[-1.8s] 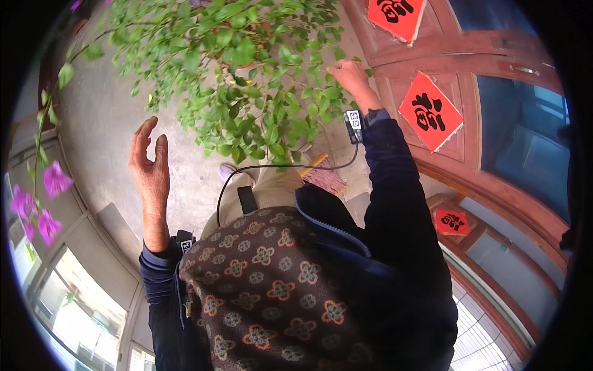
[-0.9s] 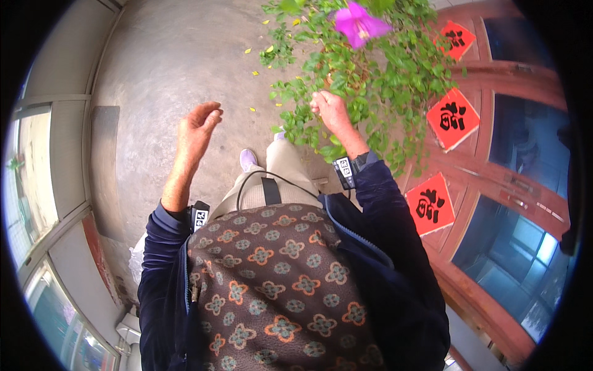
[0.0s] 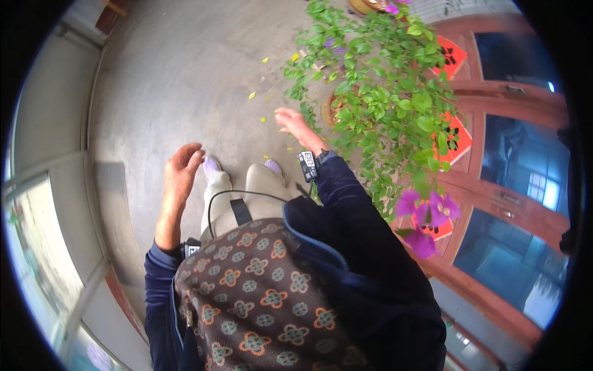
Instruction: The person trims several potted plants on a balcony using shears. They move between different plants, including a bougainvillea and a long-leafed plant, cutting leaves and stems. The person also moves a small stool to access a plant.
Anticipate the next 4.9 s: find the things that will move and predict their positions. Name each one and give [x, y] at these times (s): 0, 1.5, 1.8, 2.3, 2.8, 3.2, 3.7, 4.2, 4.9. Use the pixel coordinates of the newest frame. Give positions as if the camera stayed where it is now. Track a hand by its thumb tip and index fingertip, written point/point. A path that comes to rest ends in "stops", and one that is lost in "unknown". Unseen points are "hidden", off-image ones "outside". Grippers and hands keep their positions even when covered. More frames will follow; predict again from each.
left hand: [199, 154]/[199, 146] outside outside outside outside [415, 35]/[417, 41] [422, 41]/[419, 41] [438, 50]/[434, 49] [413, 30]/[408, 30]
right hand: [278, 116]/[278, 111] [323, 45]/[321, 48] [345, 32]/[347, 36] [395, 30]/[389, 30] [405, 27]/[405, 30] [394, 24]/[392, 28] [376, 16]/[372, 19] [373, 52]/[369, 58] [372, 46]/[371, 49]

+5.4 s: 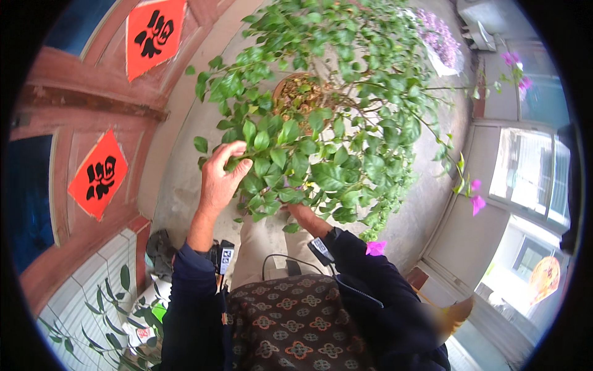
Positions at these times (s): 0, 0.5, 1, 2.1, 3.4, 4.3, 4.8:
left hand: [249, 160]/[241, 145] [254, 150]/[237, 135] [263, 254]/[253, 248] [209, 341]/[211, 331] [225, 348]/[227, 340] [226, 344]/[230, 340] [236, 347]/[241, 343]
right hand: [282, 192]/[276, 194] [350, 197]/[348, 199] [307, 242]/[316, 250] [201, 354]/[209, 347] [217, 339]/[222, 338] [216, 341]/[213, 335] [227, 342]/[226, 339]

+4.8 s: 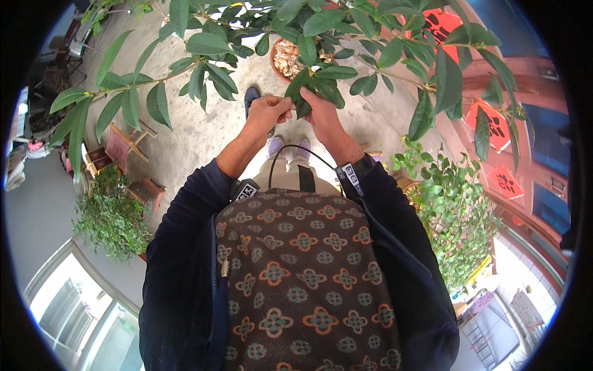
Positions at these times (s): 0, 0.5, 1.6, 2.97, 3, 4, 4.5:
left hand: [290, 100]/[293, 109] [191, 114]/[208, 114] [206, 93]/[209, 94] [182, 34]/[186, 43] [179, 37]/[183, 47] [200, 20]/[201, 32] [187, 8]/[181, 20]
right hand: [305, 91]/[301, 89] [270, 107]/[268, 119] [245, 99]/[245, 109] [226, 109]/[227, 111] [222, 111]/[223, 112] [198, 53]/[203, 56] [217, 39]/[204, 43]

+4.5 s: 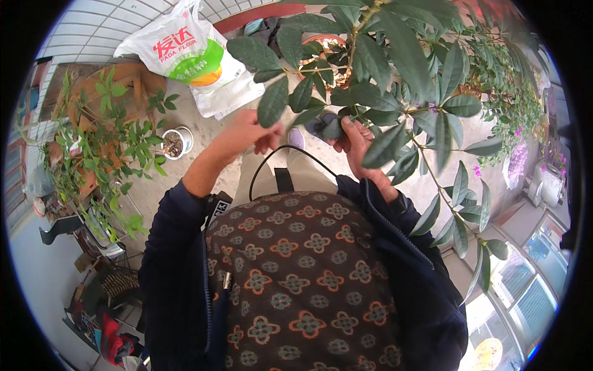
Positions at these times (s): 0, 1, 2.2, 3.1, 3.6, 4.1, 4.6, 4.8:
left hand: [276, 117]/[280, 132] [234, 21]/[236, 33] [285, 44]/[291, 54] [298, 54]/[298, 54] [341, 20]/[342, 23] outside outside/[321, 4] outside/[305, 3]
right hand: [346, 119]/[333, 131] [306, 113]/[290, 123] [283, 98]/[283, 93] [312, 121]/[312, 111] [296, 154]/[296, 145] [303, 120]/[303, 113] [334, 83]/[331, 77] [321, 93]/[319, 90]

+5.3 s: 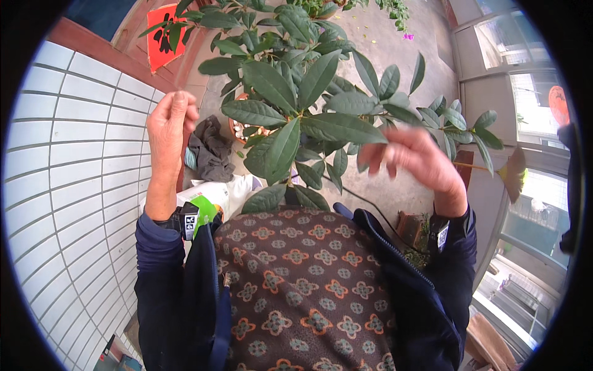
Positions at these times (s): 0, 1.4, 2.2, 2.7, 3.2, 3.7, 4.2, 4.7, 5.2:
left hand: [181, 94]/[194, 104] [276, 265]/[284, 261] [285, 294]/[288, 287] [273, 290]/[273, 282] [274, 285]/[276, 283] [276, 290]/[276, 287] [270, 289]/[271, 286] [284, 295]/[286, 292] [293, 346]/[289, 342]
right hand: [382, 152]/[371, 156] [351, 203]/[358, 203] [264, 285]/[269, 279] [268, 283]/[274, 280] [268, 283]/[275, 280] [271, 281]/[274, 279] [272, 281]/[276, 278] [275, 282]/[275, 281] [260, 281]/[269, 279]

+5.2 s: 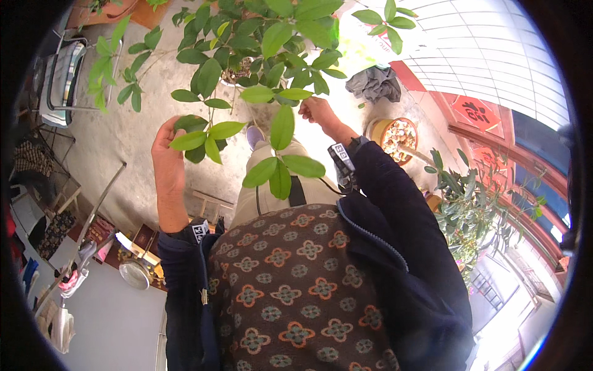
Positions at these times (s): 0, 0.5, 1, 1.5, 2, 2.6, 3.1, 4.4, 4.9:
left hand: [180, 127]/[183, 118] [173, 144]/[178, 139] [166, 134]/[179, 136] [155, 108]/[166, 113] [153, 105]/[158, 112] [144, 86]/[148, 87] [152, 83]/[155, 84] [134, 69]/[138, 69] [129, 61]/[133, 61]
right hand: [305, 98]/[302, 110] [290, 63]/[283, 64] [297, 73]/[293, 76] [309, 83]/[303, 83] [312, 103]/[312, 96] [311, 80]/[306, 77] [307, 87]/[303, 84] [309, 90]/[304, 86] [312, 104]/[308, 99]

